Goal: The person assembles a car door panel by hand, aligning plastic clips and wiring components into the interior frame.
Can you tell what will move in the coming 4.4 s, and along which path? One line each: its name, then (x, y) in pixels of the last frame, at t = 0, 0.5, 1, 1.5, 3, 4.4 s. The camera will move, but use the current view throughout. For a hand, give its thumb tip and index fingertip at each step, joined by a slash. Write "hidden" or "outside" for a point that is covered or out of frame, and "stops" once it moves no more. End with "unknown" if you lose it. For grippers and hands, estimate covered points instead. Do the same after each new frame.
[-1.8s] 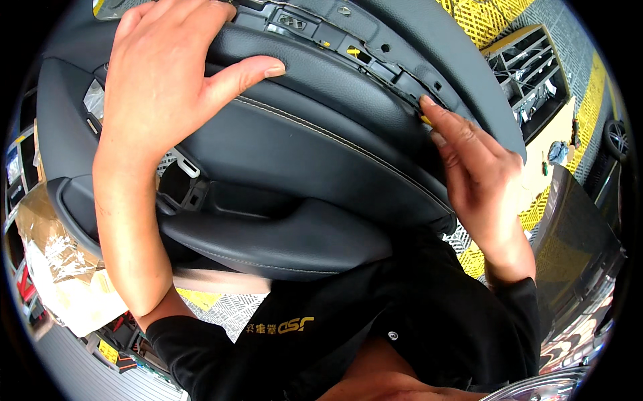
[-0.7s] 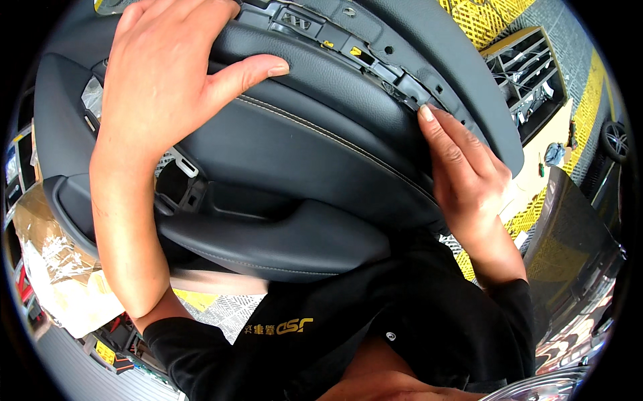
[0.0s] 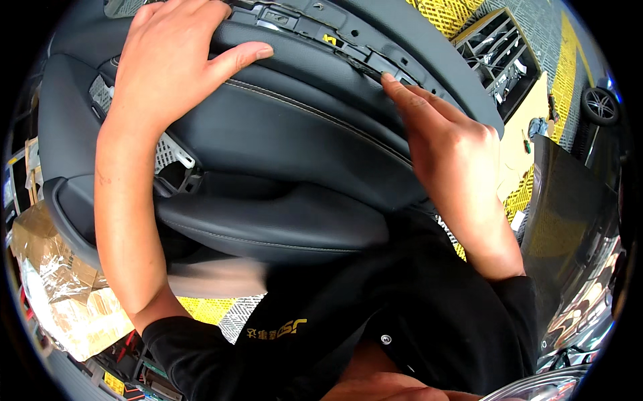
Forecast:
black leather car door panel: (273, 117) (279, 117) (283, 115) (284, 115) (292, 117) (292, 118)
right hand: (412, 112)/(384, 80) (406, 106)/(391, 81) (410, 102)/(397, 77) (407, 96)/(392, 73) (418, 105)/(406, 80) (420, 105)/(406, 80)

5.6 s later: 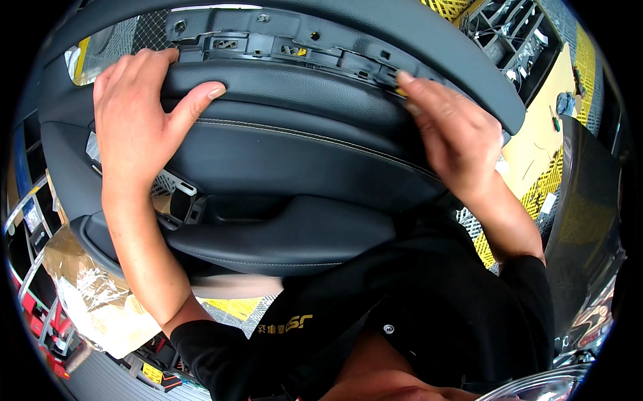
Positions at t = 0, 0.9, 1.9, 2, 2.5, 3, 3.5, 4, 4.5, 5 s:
black leather car door panel: (276, 138) (322, 131) (294, 140) stops
small yellow-handled tool: (401, 92) (457, 129) (468, 136) (469, 137) (463, 134) (457, 131) stops
left hand: (207, 88)/(169, 56) (343, 140)/(370, 98) (409, 180)/(428, 133) (409, 181)/(428, 133) (403, 183)/(421, 137) (399, 167)/(416, 129) (397, 167)/(413, 131) (396, 171)/(413, 133) unknown
right hand: (418, 100)/(404, 74) (455, 136)/(451, 109) (465, 136)/(459, 114) (465, 136)/(460, 114) (461, 136)/(454, 113) (454, 135)/(449, 110) stops

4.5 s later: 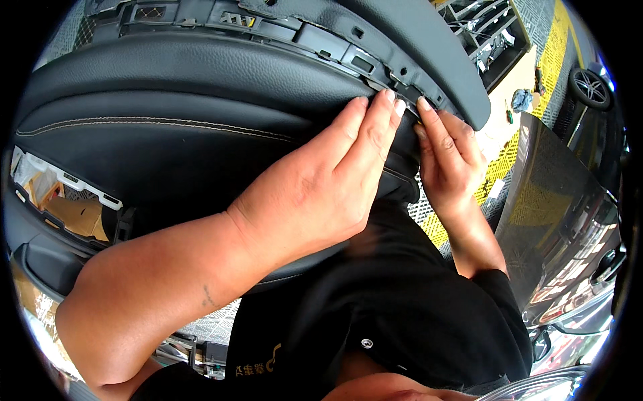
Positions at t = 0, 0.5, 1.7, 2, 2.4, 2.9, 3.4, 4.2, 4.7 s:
right hand: (418, 127)/(417, 102) (417, 126)/(417, 99) (422, 122)/(413, 97) (421, 126)/(414, 97) (415, 125)/(411, 95) (417, 133)/(411, 100) (418, 123)/(410, 91) (419, 124)/(416, 99) (419, 129)/(417, 103)

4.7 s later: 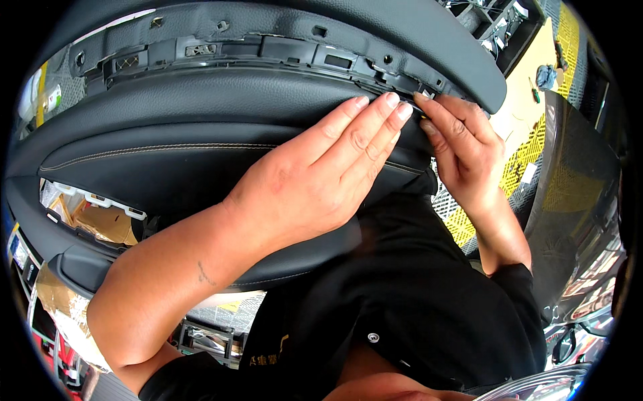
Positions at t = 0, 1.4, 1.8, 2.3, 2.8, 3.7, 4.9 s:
small yellow-handled tool: (422, 115) (433, 111) (431, 109) (433, 109) (428, 107) (432, 111) (457, 116)
right hand: (424, 123)/(415, 96) (435, 116)/(425, 92) (433, 117)/(422, 93) (437, 115)/(425, 95) (436, 117)/(421, 88) (434, 116)/(422, 92) (457, 118)/(452, 95)

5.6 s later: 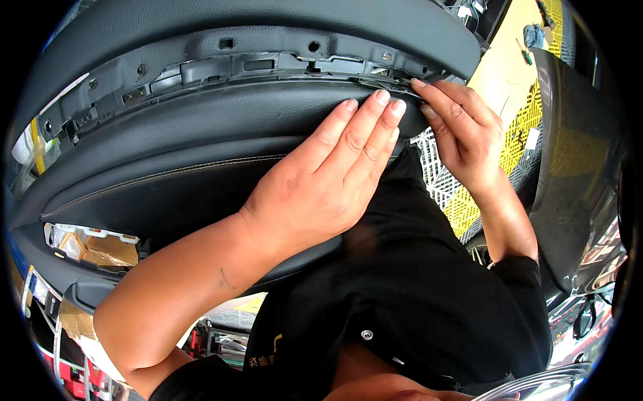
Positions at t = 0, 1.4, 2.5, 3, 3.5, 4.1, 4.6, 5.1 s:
small yellow-handled tool: (421, 101) (411, 90) (429, 98) (424, 94) (420, 95) (421, 94) (415, 90) (430, 89)
left hand: (363, 163)/(380, 128) (356, 147)/(371, 104) unknown
right hand: (427, 107)/(413, 81) (416, 97)/(403, 74) (432, 102)/(418, 79) (429, 99)/(415, 75) (424, 102)/(410, 81) (425, 99)/(411, 78) (424, 98)/(409, 77) (438, 95)/(420, 75)

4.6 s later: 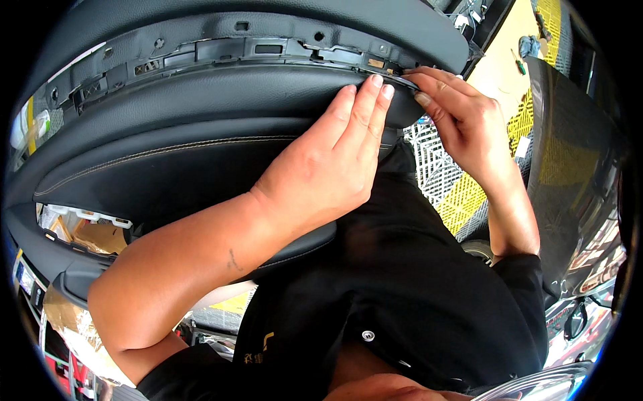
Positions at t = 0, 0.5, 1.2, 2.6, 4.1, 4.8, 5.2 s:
black leather car door panel: (199, 148) (201, 148) hidden (198, 148) (212, 135) (199, 147) (203, 149)
small yellow-handled tool: (415, 89) (430, 89) (421, 90) (417, 91) (409, 87) (421, 94) (421, 94)
left hand: (352, 147)/(370, 107) (363, 158)/(378, 122) unknown
right hand: (423, 98)/(410, 77) (436, 95)/(421, 75) (425, 94)/(410, 70) (425, 102)/(413, 75) (422, 94)/(410, 69) (432, 103)/(422, 82) (427, 104)/(416, 79)

